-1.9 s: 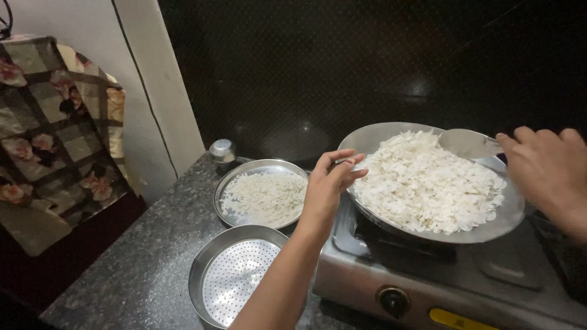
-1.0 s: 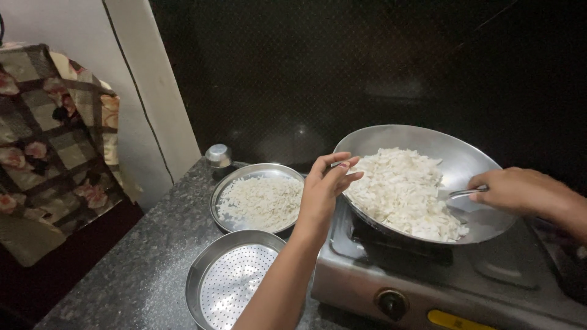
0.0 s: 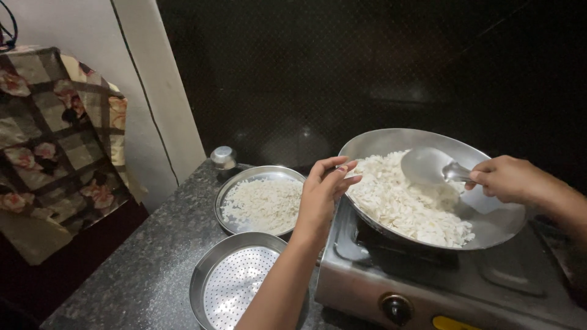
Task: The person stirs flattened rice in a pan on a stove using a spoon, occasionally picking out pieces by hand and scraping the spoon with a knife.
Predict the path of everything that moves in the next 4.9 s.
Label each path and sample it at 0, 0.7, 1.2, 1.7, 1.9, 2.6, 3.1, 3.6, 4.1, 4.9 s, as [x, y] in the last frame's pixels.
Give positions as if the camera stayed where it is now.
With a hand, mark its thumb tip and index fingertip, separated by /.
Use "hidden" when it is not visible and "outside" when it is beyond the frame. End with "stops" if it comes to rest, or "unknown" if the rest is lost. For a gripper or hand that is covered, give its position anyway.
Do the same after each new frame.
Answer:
steel serving spoon: [442, 170] [421, 214] [438, 210] [432, 171] [457, 150] [459, 195] [416, 186] [439, 164] [491, 177] [415, 184]
right hand: [478, 176]/[476, 188] [467, 213]/[466, 213] [495, 225]/[498, 230] [497, 186]/[492, 170] [515, 171]/[508, 146] [491, 205]/[492, 197] [442, 190]/[446, 199] [488, 173]/[492, 180] [538, 180]/[531, 168] [455, 192]/[456, 193]

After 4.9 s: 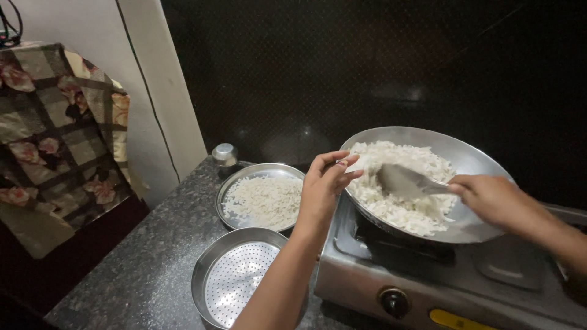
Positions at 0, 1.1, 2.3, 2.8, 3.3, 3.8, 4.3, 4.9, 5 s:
steel serving spoon: [415, 183] [485, 154] [458, 143] [446, 164] [455, 178] [438, 166] [467, 145] [434, 183] [432, 190]
left hand: [340, 162]/[347, 153] [342, 162]/[346, 152] [328, 162]/[333, 155] [331, 161]/[336, 153] stops
right hand: [454, 191]/[454, 192] [529, 163]/[519, 153] [515, 136]/[495, 135] [481, 168]/[459, 157] [501, 172]/[481, 165] [488, 167]/[477, 155] [515, 162]/[508, 143] [479, 182]/[471, 176] [476, 191]/[467, 183]

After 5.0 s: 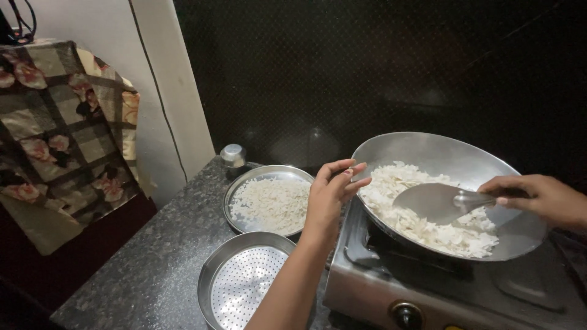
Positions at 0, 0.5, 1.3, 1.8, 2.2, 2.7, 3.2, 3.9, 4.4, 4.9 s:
steel serving spoon: [446, 201] [424, 175] [441, 182] [490, 200] [461, 196] [450, 205] [457, 193] [443, 185] [448, 178] [447, 187]
left hand: [346, 171]/[351, 162] [350, 171]/[356, 163] [358, 174]/[365, 163] [361, 174]/[369, 164] [362, 177]/[370, 166] [359, 178]/[366, 167] stops
right hand: [493, 205]/[483, 195] [474, 187]/[469, 175] [488, 208]/[485, 197] [524, 221]/[525, 214] [501, 223]/[500, 217] [499, 237]/[497, 230] [504, 229]/[503, 220] [489, 212]/[483, 206] [491, 206]/[486, 200] [488, 213]/[482, 207]

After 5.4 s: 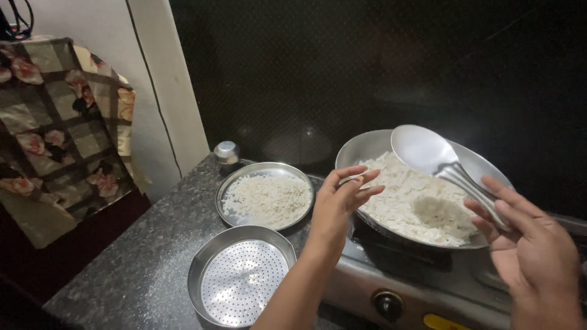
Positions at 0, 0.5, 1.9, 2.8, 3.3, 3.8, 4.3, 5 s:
steel serving spoon: [444, 166] [391, 159] [401, 170] [401, 167] [415, 181] [463, 157] [463, 170] [427, 201]
left hand: [355, 181]/[365, 169] [391, 193]/[403, 192] [444, 237]/[432, 236] [452, 238]/[438, 227] [430, 219]/[412, 198] [365, 174]/[366, 160] [359, 178]/[365, 167] [353, 179]/[359, 168]
right hand: [504, 203]/[488, 185] [439, 221]/[430, 179] [427, 231]/[405, 203] [436, 230]/[409, 200] [441, 223]/[443, 183] [502, 179]/[488, 154] [503, 189]/[488, 170] [444, 200]/[449, 201]

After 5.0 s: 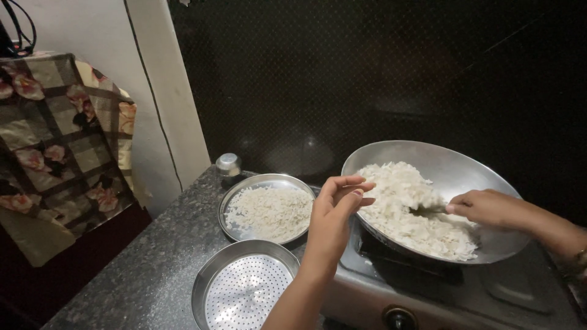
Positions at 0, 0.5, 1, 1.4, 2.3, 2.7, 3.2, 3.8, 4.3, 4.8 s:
steel serving spoon: [431, 210] [454, 179] [505, 209] [430, 218] [450, 191] [497, 153] [412, 162] [462, 200] [436, 145] [407, 171]
left hand: [357, 192]/[363, 179] [359, 190]/[363, 179] [363, 192]/[368, 182] [363, 193]/[368, 183] [371, 155]/[377, 147] [371, 133]/[379, 126] [353, 131]/[360, 125] [354, 139]/[361, 134] [382, 154]/[391, 148] [383, 152]/[391, 146]
right hand: [449, 209]/[454, 209] [495, 187]/[494, 178] [534, 221]/[527, 198] [452, 222]/[453, 226] [487, 194]/[485, 193] [554, 160]/[542, 149] [445, 160]/[425, 156] [496, 172]/[483, 174] [483, 136]/[464, 139] [426, 165]/[412, 168]

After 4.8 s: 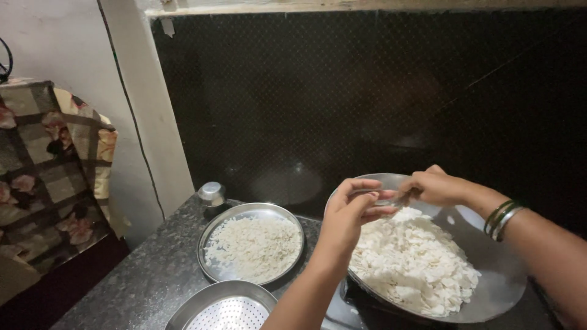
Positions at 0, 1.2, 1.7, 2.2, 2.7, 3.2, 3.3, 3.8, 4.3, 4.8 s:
steel serving spoon: [396, 202] [445, 187] [415, 238] [413, 212] [412, 258] [442, 266] [453, 265] [443, 231] [478, 188] [475, 240]
metal pan of flattened rice: [426, 248] [431, 241] [433, 241] stops
left hand: [369, 193]/[377, 185] [353, 195]/[360, 187] [357, 196]/[363, 189] [355, 194]/[363, 186] [355, 192]/[364, 183] [356, 194]/[364, 186] [355, 194]/[364, 187] [355, 195]/[365, 185] [359, 196]/[369, 188] [355, 200]/[364, 191]
right hand: [416, 197]/[401, 199] [489, 180]/[466, 179] [439, 233]/[443, 239] [453, 214]/[452, 227] [454, 259]/[442, 262] [495, 269]/[479, 259] [504, 269]/[490, 261] [500, 238]/[473, 227] [536, 191]/[519, 179] [490, 246]/[480, 238]

